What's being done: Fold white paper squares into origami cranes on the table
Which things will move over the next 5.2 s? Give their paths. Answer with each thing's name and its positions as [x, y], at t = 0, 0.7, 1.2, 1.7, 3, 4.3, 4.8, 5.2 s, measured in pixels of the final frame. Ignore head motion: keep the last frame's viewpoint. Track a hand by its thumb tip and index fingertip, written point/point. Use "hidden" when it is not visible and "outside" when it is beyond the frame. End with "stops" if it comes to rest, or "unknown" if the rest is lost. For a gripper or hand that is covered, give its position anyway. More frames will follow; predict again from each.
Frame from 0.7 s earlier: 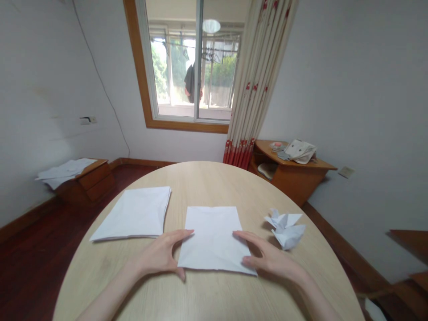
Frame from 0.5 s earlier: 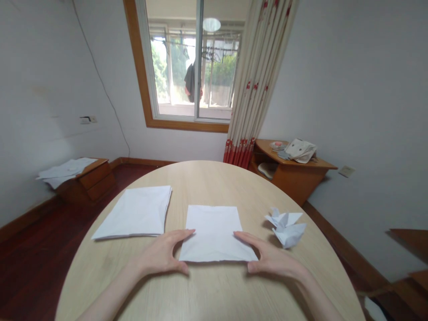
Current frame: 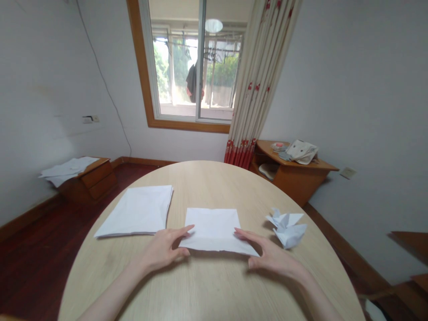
white paper square: [215, 233] [214, 236] [217, 247] [212, 245] [212, 242] [208, 238] [211, 238] [213, 237]
left hand: [192, 250]/[194, 226] [187, 235]/[191, 220] [189, 234]/[192, 223] [186, 232]/[185, 223] [207, 253]/[211, 233] [206, 249]/[209, 229] [197, 250]/[202, 230] [193, 248]/[201, 230]
right hand: [245, 265]/[234, 230] [248, 240]/[239, 221] [246, 236]/[242, 218] [236, 237]/[235, 217] [215, 252]/[213, 232] [212, 251]/[209, 228] [225, 249]/[221, 228] [233, 249]/[226, 228]

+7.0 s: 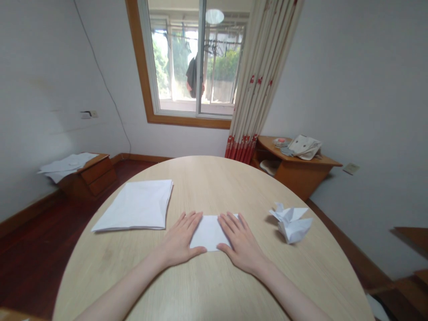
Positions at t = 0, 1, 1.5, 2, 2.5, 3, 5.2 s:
white paper square: [211, 233] [214, 234] [209, 235] [212, 241] [214, 250] [214, 246] [214, 237]
left hand: [206, 250]/[203, 216] [206, 243]/[206, 214] [176, 217]/[194, 206] [205, 243]/[212, 234] [199, 245]/[210, 232] [204, 248]/[210, 234] [198, 246]/[203, 251]
right hand: [218, 243]/[216, 218] [227, 233]/[224, 212] [236, 237]/[223, 222] [233, 250]/[222, 232] [227, 247]/[220, 243] [222, 242]/[216, 242] [229, 290]/[217, 252]

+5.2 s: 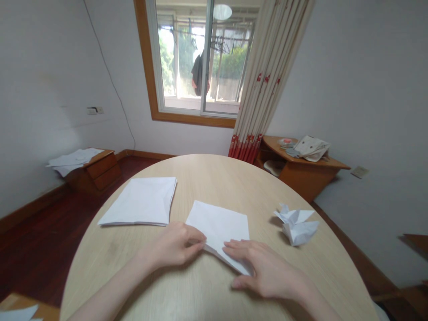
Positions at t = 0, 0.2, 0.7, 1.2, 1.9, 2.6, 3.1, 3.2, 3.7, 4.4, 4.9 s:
white paper square: [218, 235] [218, 235] [217, 233] [215, 231] [214, 230] [213, 230] [212, 229] [212, 229] [214, 230] stops
left hand: [203, 244]/[206, 249] [203, 241]/[207, 242] [203, 229]/[206, 225] [199, 224]/[209, 220] [209, 236]/[210, 219] [211, 241]/[211, 221] [208, 241]/[211, 223] [206, 240]/[211, 223] [196, 240]/[204, 224] [189, 239]/[203, 222] [210, 245]/[205, 213]
right hand: [233, 289]/[221, 251] [237, 276]/[222, 255] [240, 242]/[230, 222] [240, 234]/[223, 218] [222, 238]/[217, 216] [217, 241]/[214, 220] [219, 240]/[213, 222] [220, 240]/[214, 222] [233, 236]/[226, 219] [239, 238]/[232, 215] [225, 242]/[226, 215]

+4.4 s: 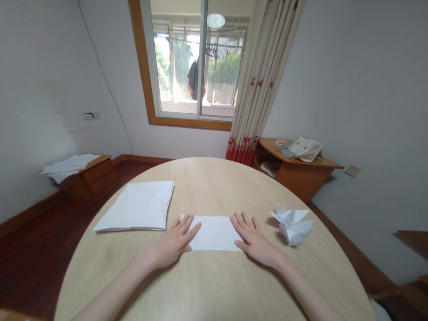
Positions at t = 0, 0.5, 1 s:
left hand: [187, 244]/[201, 226] [207, 249]/[202, 216] [207, 248]/[202, 216]
right hand: [237, 241]/[230, 218] [223, 245]/[223, 217] [223, 244]/[224, 216]

